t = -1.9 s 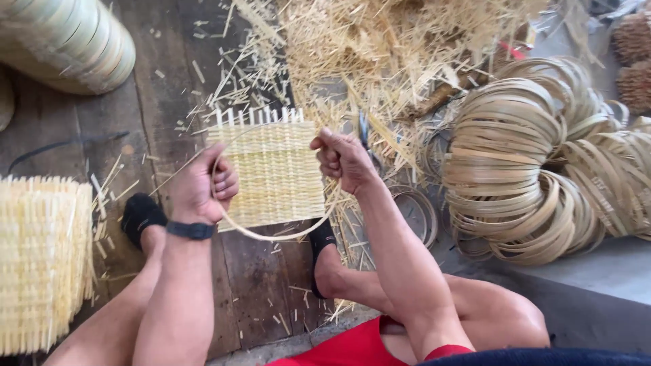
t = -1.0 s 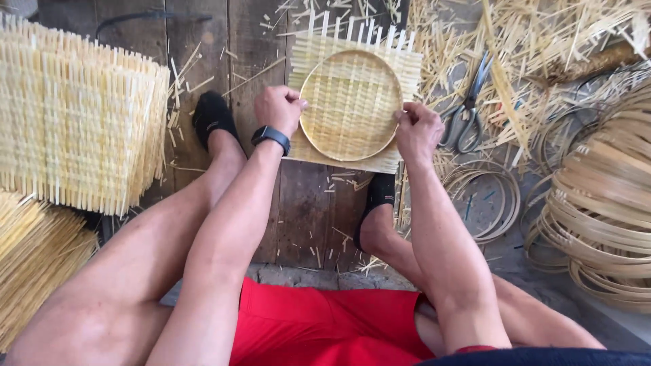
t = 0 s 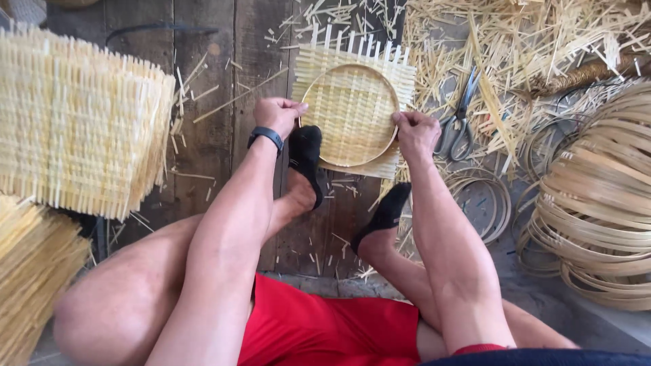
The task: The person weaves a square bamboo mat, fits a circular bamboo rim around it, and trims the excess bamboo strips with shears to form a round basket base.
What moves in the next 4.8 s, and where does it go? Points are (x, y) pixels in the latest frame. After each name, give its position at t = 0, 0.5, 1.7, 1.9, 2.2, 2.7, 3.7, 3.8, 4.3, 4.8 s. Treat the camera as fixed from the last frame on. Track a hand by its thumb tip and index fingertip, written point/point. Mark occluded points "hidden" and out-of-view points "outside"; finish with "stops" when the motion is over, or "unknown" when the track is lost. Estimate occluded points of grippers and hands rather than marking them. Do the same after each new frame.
circular bamboo rim: (349, 115) (345, 121) (353, 117) (357, 107) (349, 99) (341, 120) (346, 114) (345, 116) (353, 116) (350, 111)
woven bamboo mat: (352, 107) (352, 107) (355, 108) (359, 99) (353, 91) (347, 124) (352, 107) (350, 110) (358, 110) (357, 105)
metal shears: (460, 118) (460, 118) (460, 118) (460, 118) (460, 118) (460, 118) (402, 144) (395, 139) (406, 129) (407, 123)
left hand: (305, 107)/(298, 106) (306, 97)/(304, 87) (358, 52)/(347, 65) (354, 39)/(340, 62) (363, 63)/(347, 52) (318, 154)/(328, 146) (366, 146)/(362, 89) (367, 145)/(363, 88) (364, 148)/(379, 97) (365, 141)/(370, 90)
right hand: (397, 111)/(402, 111) (375, 116)/(390, 98) (384, 57)/(385, 66) (389, 61)/(386, 83) (420, 44)/(407, 62) (452, 158)/(461, 151) (390, 145)/(393, 155) (383, 150)/(389, 163) (410, 142)/(428, 138) (415, 135)/(428, 129)

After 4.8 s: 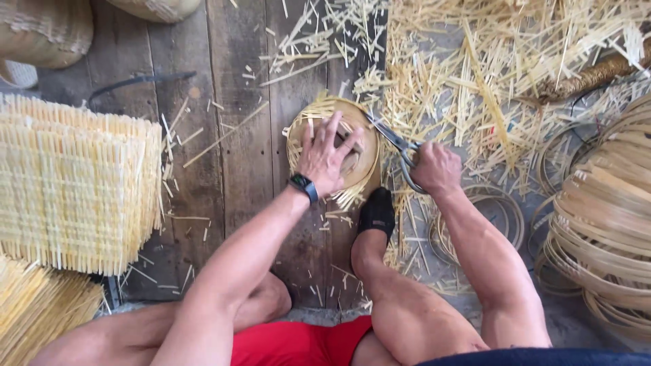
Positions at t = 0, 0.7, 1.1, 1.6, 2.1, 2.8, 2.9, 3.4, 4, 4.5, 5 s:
circular bamboo rim: (333, 144) (339, 147) (338, 148) (335, 150) (337, 148) (335, 158) (334, 155) (330, 153) (331, 159) stops
woven bamboo mat: (333, 144) (339, 147) (338, 148) (335, 150) (337, 148) (335, 158) (334, 155) (330, 153) (331, 159) stops
round wooden mold with handle: (333, 144) (339, 147) (338, 148) (335, 150) (337, 148) (335, 158) (334, 155) (330, 153) (331, 159) stops
metal shears: (401, 145) (403, 143) (400, 140) (404, 142) (405, 142) (398, 145) (401, 144) (397, 141) (389, 137) (393, 142) (455, 124)
left hand: (351, 172)/(351, 123) (362, 174)/(357, 127) (347, 182)/(361, 146) (352, 174)/(352, 142) (357, 171)/(333, 117) (349, 186)/(346, 127) (361, 173)/(336, 124) (351, 180)/(351, 137) (340, 188)/(358, 168) (349, 192)/(346, 190) (332, 121)/(323, 115)
right hand: (410, 158)/(424, 151) (409, 151)/(427, 146) (406, 151)/(425, 143) (411, 157)/(426, 143) (411, 156)/(428, 130) (407, 153)/(422, 143) (411, 153)/(424, 147) (402, 155)/(420, 144) (396, 150)/(415, 138) (401, 151)/(414, 145) (422, 159)/(440, 147)

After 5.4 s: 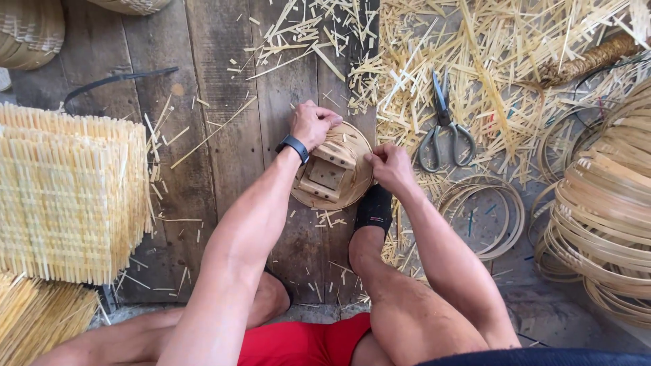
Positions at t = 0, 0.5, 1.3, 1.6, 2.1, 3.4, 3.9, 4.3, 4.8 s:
circular bamboo rim: (329, 166) (331, 164) (329, 150) (320, 139) (332, 134) hidden hidden hidden hidden
woven bamboo mat: (329, 166) (331, 164) (329, 150) (320, 139) (332, 134) hidden hidden hidden hidden
round wooden mold with handle: (329, 167) (331, 165) (329, 150) (325, 144) (342, 142) (436, 139) (440, 142) (440, 139) (443, 145)
left hand: (339, 119)/(334, 115) (296, 135)/(292, 134) (300, 174)/(304, 171) (290, 164)/(289, 153) (297, 126)/(308, 120) unknown
right hand: (370, 154)/(375, 153) (372, 167)/(383, 164) (360, 177)/(359, 179) (347, 179)/(382, 138) (342, 172)/(373, 133) (416, 149)/(474, 127) (420, 151)/(477, 126) (420, 151)/(478, 126) (427, 153)/(484, 129)

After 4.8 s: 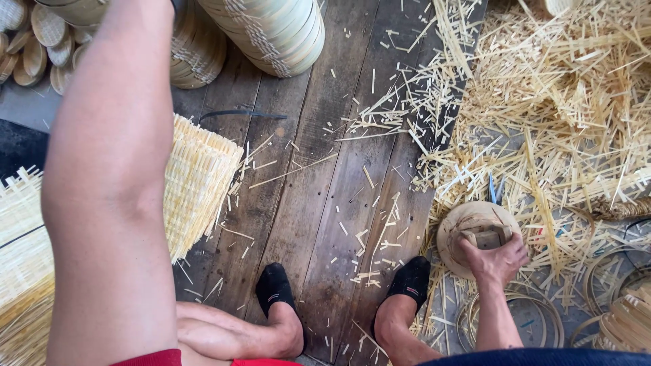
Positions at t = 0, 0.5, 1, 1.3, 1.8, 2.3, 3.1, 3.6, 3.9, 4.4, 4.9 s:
round wooden mold with handle: (479, 239) (389, 213) (383, 198) (379, 196) hidden hidden hidden hidden hidden hidden hidden
woven bamboo mat: hidden hidden (140, 171) (120, 191) (372, 193) (381, 200) (385, 197) stops
circular bamboo rim: hidden hidden hidden hidden hidden hidden hidden (530, 336) (585, 318) (498, 285) (453, 270)
left hand: (272, 48)/(257, 20) (354, 191)/(353, 179) (214, 195)/(162, 162) (173, 189)/(173, 177) (367, 254)/(372, 228) (335, 198)/(332, 189) (315, 188)/(284, 170) (356, 198)/(336, 173) (355, 198)/(336, 172) (428, 222)/(441, 213) (390, 205)/(406, 214)
right hand: (463, 241)/(518, 234) (430, 223)/(419, 213) (409, 216)/(406, 206) (423, 213)/(420, 211) (407, 217)/(411, 211) (417, 217)/(429, 209) (512, 318)/(515, 317) (526, 347)/(521, 345) (557, 354)/(557, 343) (648, 336)/(620, 342) (555, 256)/(534, 239)

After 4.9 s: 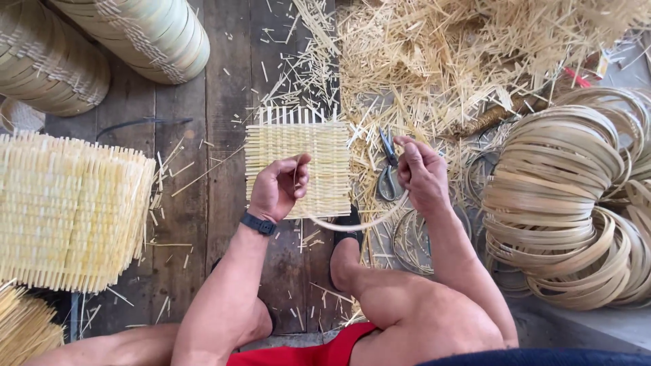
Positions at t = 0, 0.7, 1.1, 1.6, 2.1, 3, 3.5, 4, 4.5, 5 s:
woven bamboo mat: (298, 168) (298, 168) (298, 168) (298, 168) (298, 168) (298, 168) (298, 168) (300, 143) (298, 148) (297, 172)
circular bamboo rim: (354, 188) (308, 153) (305, 180) (286, 164) (279, 171) (279, 175) (283, 173) (295, 157) (295, 158) (297, 173)
left hand: (290, 156)/(306, 160) (244, 145)/(260, 155) (237, 144)/(244, 166) (229, 149)/(232, 152) (237, 179)/(238, 173) (239, 183)/(235, 178) (246, 179)/(241, 175) (288, 120)/(285, 117) (287, 121)/(284, 124) (297, 130)/(288, 138)
right hand: (408, 146)/(395, 144) (340, 199)/(333, 188) (357, 120)/(350, 144) (333, 158)/(335, 151) (319, 170)/(322, 161) (321, 167)/(319, 164) (324, 165)/(326, 163) (271, 196)/(271, 164) (284, 184)/(280, 167) (306, 125)/(313, 132)

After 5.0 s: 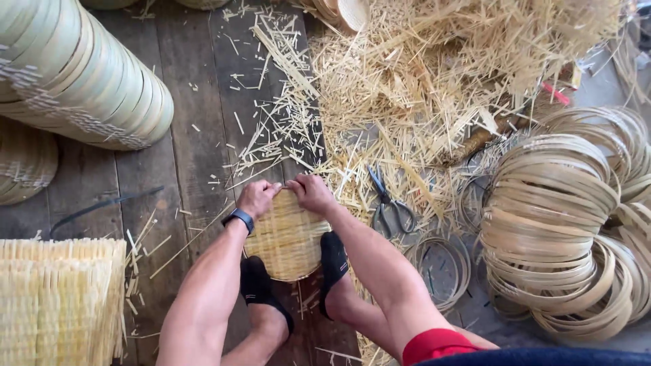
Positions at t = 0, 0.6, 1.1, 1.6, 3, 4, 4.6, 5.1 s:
round wooden mold with handle: hidden hidden hidden (290, 267) (290, 249) (299, 253) stops
metal shears: (387, 202) (387, 202) (387, 202) (385, 219) (365, 262) (345, 233) (357, 233) (353, 230)
woven bamboo mat: (285, 234) (284, 238) (291, 222) (290, 265) (290, 249) (299, 253) stops
circular bamboo rim: (285, 234) (284, 238) (291, 220) (290, 265) (290, 249) (299, 253) stops
left hand: (279, 186)/(270, 193) (263, 192)/(262, 209) (293, 220)/(272, 217) (299, 285)/(276, 259) (318, 244)/(290, 228) (328, 251)/(300, 229) (323, 259)/(299, 226) (319, 272)/(298, 225)
right hand: (289, 184)/(297, 189) (304, 186)/(311, 203) (402, 192)/(415, 192) (386, 245)/(399, 229) (364, 277)/(377, 259) (355, 244)/(370, 230) (374, 232)/(376, 228) (374, 232)/(371, 226)

